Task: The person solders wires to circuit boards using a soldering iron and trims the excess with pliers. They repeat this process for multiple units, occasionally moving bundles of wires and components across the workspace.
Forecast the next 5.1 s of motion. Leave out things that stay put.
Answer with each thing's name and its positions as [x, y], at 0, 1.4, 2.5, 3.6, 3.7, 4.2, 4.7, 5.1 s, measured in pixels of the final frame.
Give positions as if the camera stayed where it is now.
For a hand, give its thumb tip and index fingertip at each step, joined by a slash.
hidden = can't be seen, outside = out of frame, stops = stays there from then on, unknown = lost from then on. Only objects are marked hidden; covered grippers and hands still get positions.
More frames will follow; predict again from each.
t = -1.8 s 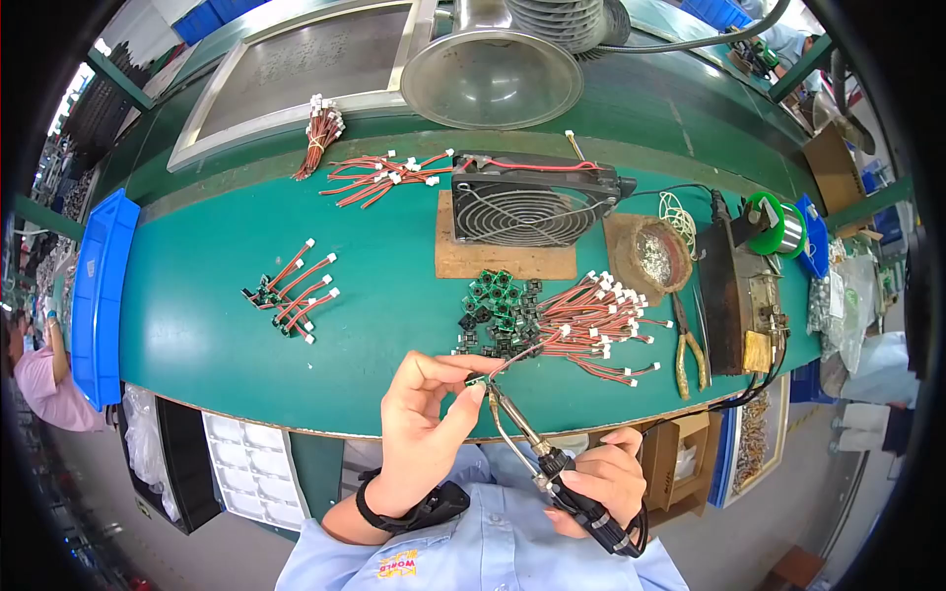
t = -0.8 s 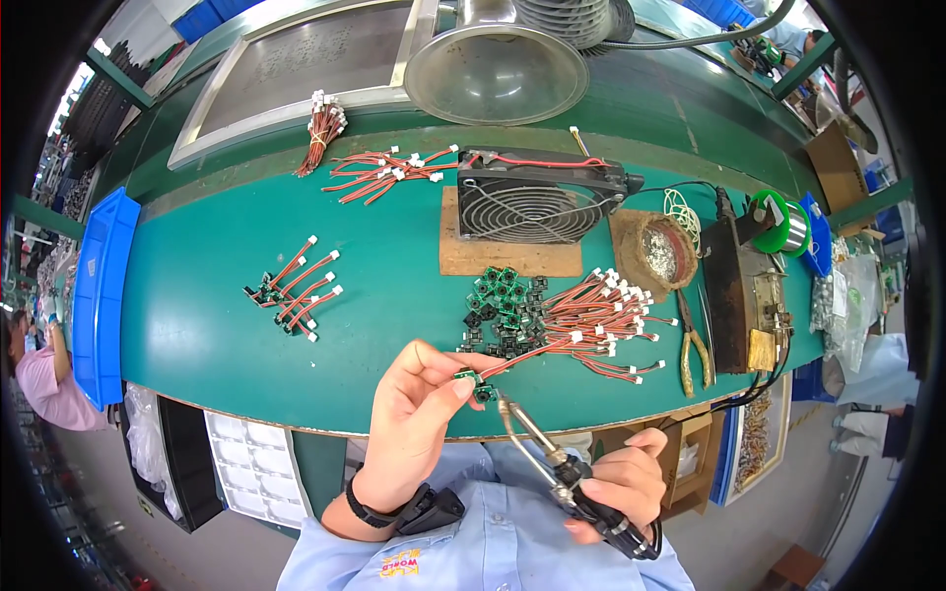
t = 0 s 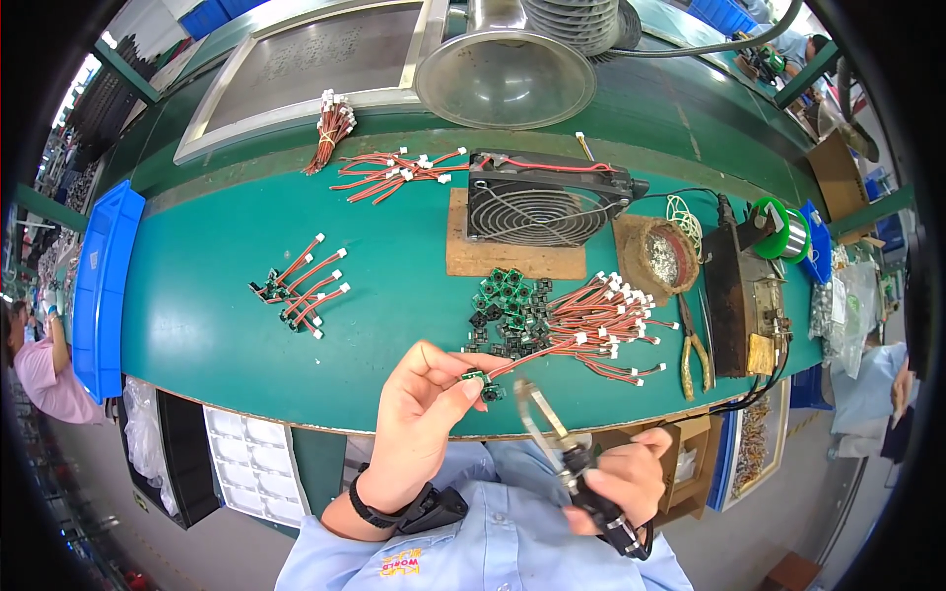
black soldering iron with solder feed tube: [582, 473] [677, 375] [564, 402] [599, 388] [595, 385] [581, 401] stops
small green circuit board with wire lead: [483, 386] [468, 402] [504, 428] [514, 430] stops
red and black wire with white connector: [609, 374] hidden [531, 416] [552, 453] [554, 457] [558, 463] stops
left hand: [474, 382]/[462, 377] [454, 395]/[449, 383] [501, 447]/[516, 436] [502, 422]/[519, 395] [497, 422]/[520, 399] stops
right hand: [560, 504]/[588, 471] [617, 389]/[648, 381] [544, 453]/[543, 439] [536, 455]/[595, 420] [533, 457]/[589, 425] [520, 457]/[575, 443] stops

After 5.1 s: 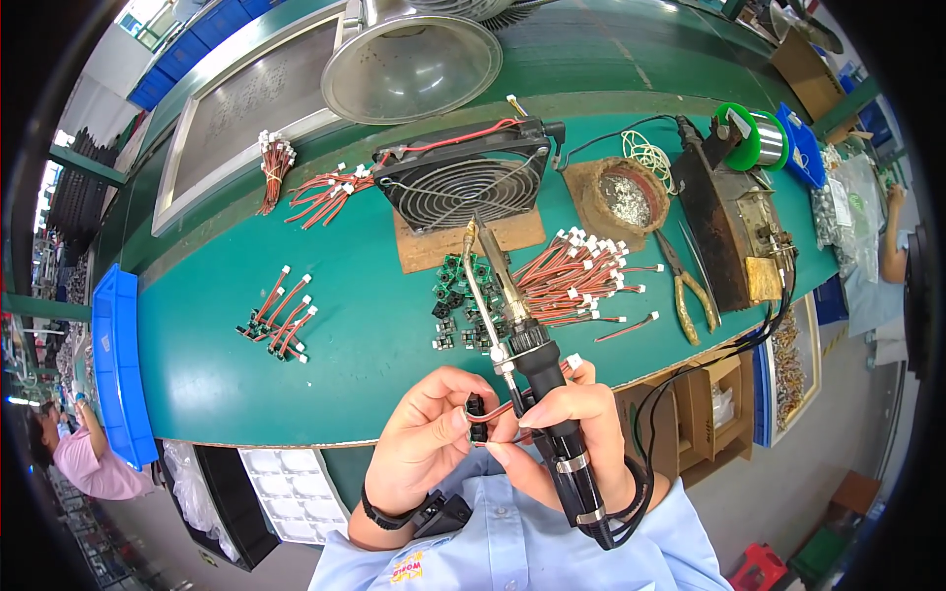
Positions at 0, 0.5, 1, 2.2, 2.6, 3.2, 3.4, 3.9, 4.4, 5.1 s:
black soldering iron with solder feed tube: [540, 369] [534, 365] [534, 362] [560, 450] [558, 450] [561, 452] [560, 453] [560, 445] [568, 436] [664, 308]
small green circuit board with wire lead: [476, 418] [474, 419] [475, 420] [428, 365] [426, 366] [428, 371] [427, 372] [437, 361] [451, 348] [431, 385]
red and black wire with white connector: [517, 440] [517, 439] [517, 437] [443, 321] [444, 322] [444, 324] [444, 324] [453, 318] [463, 303] [509, 372]
left hand: [457, 412]/[481, 390] [455, 415]/[473, 389] [453, 420]/[472, 398] [436, 366]/[427, 365] [437, 367]/[430, 370] [440, 371]/[427, 376] [439, 373]/[426, 377] [440, 358]/[438, 361] [453, 349]/[446, 353] [430, 379]/[426, 382]
right hand: [497, 444]/[533, 417] [497, 446]/[525, 415] [494, 446]/[531, 410] [552, 483]/[564, 445] [546, 486]/[558, 448] [552, 484]/[558, 451] [551, 483]/[557, 453] [549, 476]/[560, 443] [559, 471]/[568, 435] [642, 307]/[667, 266]

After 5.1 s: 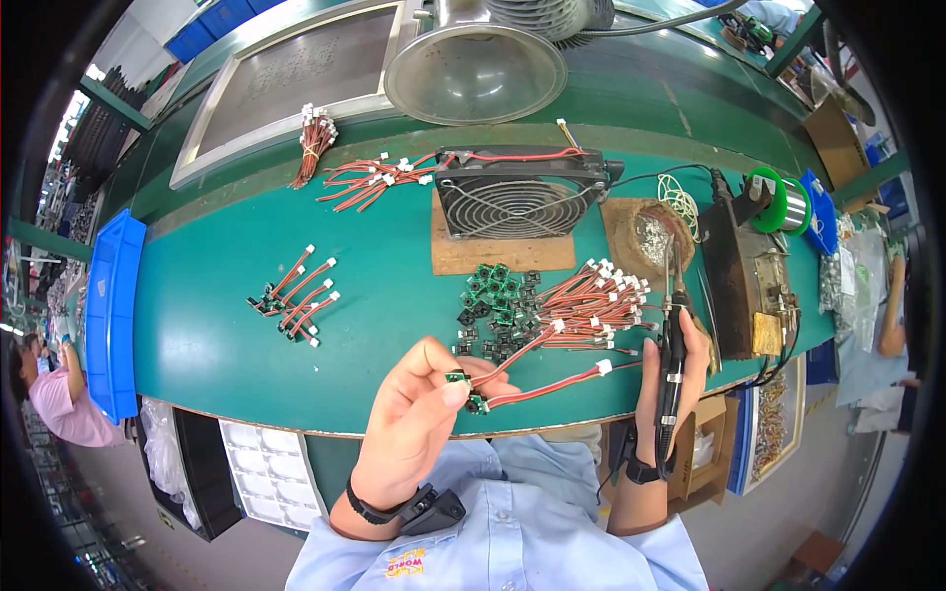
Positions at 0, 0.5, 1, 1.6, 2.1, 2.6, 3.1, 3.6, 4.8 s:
black soldering iron with solder feed tube: [673, 347] [597, 457] [570, 466] [577, 464] [676, 352] [637, 361] [599, 392] [580, 399] [621, 370]
small green circuit board with wire lead: [467, 392] [455, 365] [459, 368] [462, 368] [435, 369] [303, 332] stops
red and black wire with white connector: [544, 389] [483, 324] [488, 325] [491, 327] [475, 327] [322, 306] stops
red and black wire with white connector: [630, 363] [630, 363] [630, 363] [630, 363] [630, 363] [606, 353] [564, 414] [559, 427] hidden
left hand: [458, 385]/[453, 387] [454, 368]/[448, 368] [458, 366]/[453, 366] [460, 366]/[453, 368] [423, 366]/[424, 366] [287, 340]/[270, 323] [532, 437]/[526, 422] [537, 438]/[531, 429] [480, 404]/[478, 386]
right hand: [652, 343]/[682, 309] [583, 496]/[608, 451] [554, 507]/[567, 471] [558, 503]/[574, 468] [648, 348]/[673, 323] [630, 386]/[626, 368] [562, 432]/[567, 419] [557, 443]/[556, 421] [566, 424]/[608, 400]

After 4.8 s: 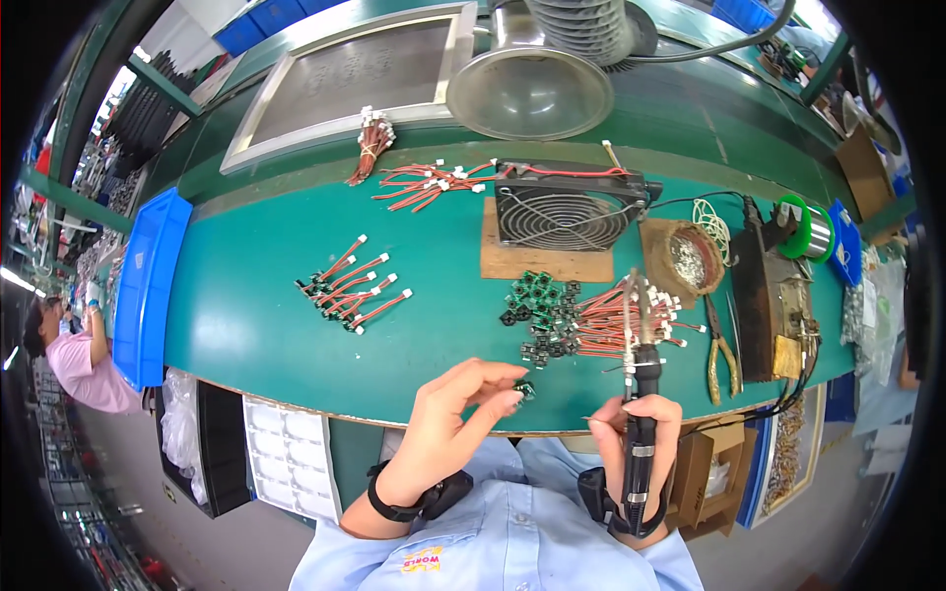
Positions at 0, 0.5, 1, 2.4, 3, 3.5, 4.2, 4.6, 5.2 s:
black soldering iron with solder feed tube: [645, 377] [615, 371] [614, 366] [578, 372] [575, 373] [599, 363] [632, 358] [619, 447] [593, 462]
small green circuit board: [523, 390] [532, 420] [536, 429] [509, 444] [512, 447] [525, 436] [536, 428] [524, 373] [524, 374]
red and black wire with white connector: hidden [572, 424] [584, 417] [602, 432] [606, 434] [597, 419] [599, 412] [572, 343] [574, 343]
left hand: [510, 401]/[510, 384] [523, 415]/[536, 397] [526, 424]/[533, 402] [500, 427]/[510, 409] [507, 432]/[509, 416] [513, 436]/[522, 414] [530, 418]/[526, 406] [517, 375]/[507, 364] unknown
right hand: [589, 427]/[630, 404] [563, 434]/[605, 396] [559, 433]/[605, 390] [532, 450]/[574, 403] [532, 450]/[570, 402] [552, 437]/[587, 396] [578, 421]/[617, 388] [577, 487]/[628, 438] [570, 490]/[591, 461]

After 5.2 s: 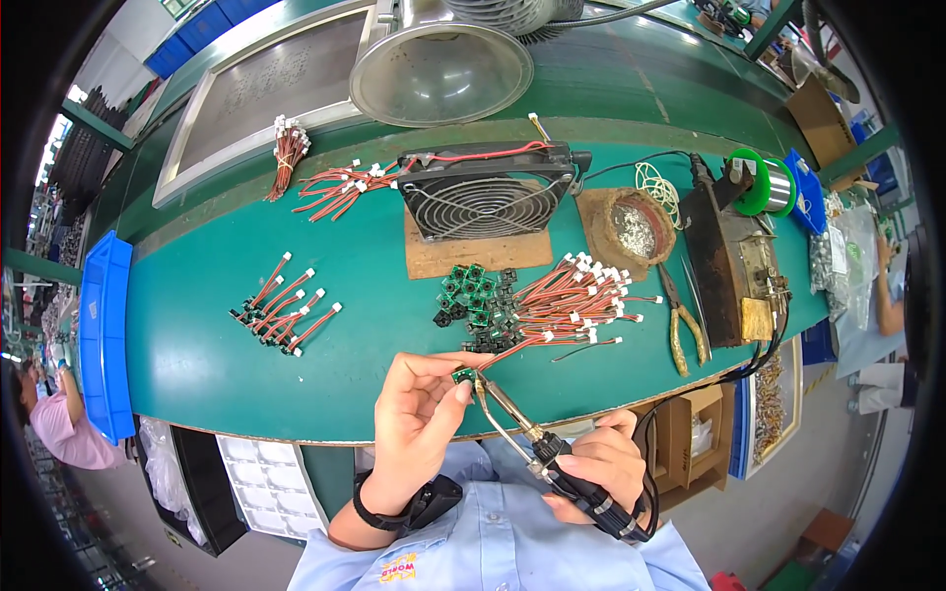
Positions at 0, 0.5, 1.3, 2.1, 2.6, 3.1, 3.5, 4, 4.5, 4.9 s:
black soldering iron with solder feed tube: [559, 460] [561, 457] [557, 461] [667, 347] [603, 344] [607, 366] [574, 385] [586, 376] [579, 373] [563, 381]
small green circuit board: [470, 378] [471, 379] [466, 378] [455, 426] [391, 387] [484, 428] [501, 449] [514, 431] [487, 425] [485, 432]
red and black wire with white connector: [509, 350] [512, 350] [507, 347] [527, 412] [441, 348] [510, 432] [527, 451] [534, 408] [531, 400] [522, 415]
red and black wire with white connector: [588, 346] [588, 346] [588, 346] [588, 346] [571, 352] [548, 403] [529, 426] [537, 424] [532, 438] [521, 450]
right hand: [541, 489]/[555, 461] [540, 491]/[560, 457] [542, 493]/[556, 463] [633, 349]/[651, 329] [594, 371]/[593, 359] [551, 410]/[581, 403] [531, 443]/[542, 428] [533, 431]/[565, 418] [527, 442]/[568, 411] [503, 452]/[548, 430]

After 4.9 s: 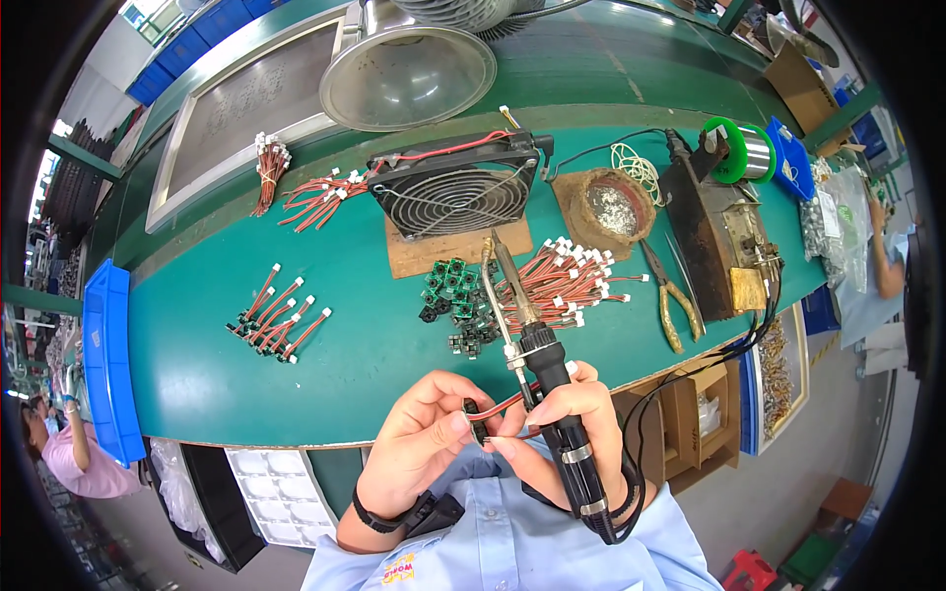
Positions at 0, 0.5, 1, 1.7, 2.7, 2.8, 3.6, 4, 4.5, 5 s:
black soldering iron with solder feed tube: [547, 365] [532, 374] [524, 378] [516, 376] [529, 369] [532, 367] [587, 429] [557, 453] stops
small green circuit board: [475, 421] [475, 426] [471, 431] [468, 434] [468, 428] [467, 429] [435, 372] [443, 368] stops
red and black wire with white connector: [510, 402] [504, 413] [501, 418] [498, 417] [500, 412] [502, 411] [487, 361] [492, 347] stops
red and black wire with white connector: [516, 439] [515, 446] [511, 452] [510, 450] [508, 443] [509, 441] [454, 336] stops
left hand: [459, 417]/[477, 395] [458, 420]/[475, 400] [452, 429]/[468, 406] [456, 435]/[460, 412] [459, 431]/[464, 407] [459, 431]/[464, 407] [428, 369]/[432, 367] [436, 370]/[432, 359] stops
right hand: [494, 441]/[534, 414] [492, 451]/[519, 431] [485, 456]/[520, 434] [486, 454]/[516, 427] [495, 446]/[522, 423] [497, 444]/[523, 420] [564, 473]/[595, 424] [543, 487]/[552, 460] stops

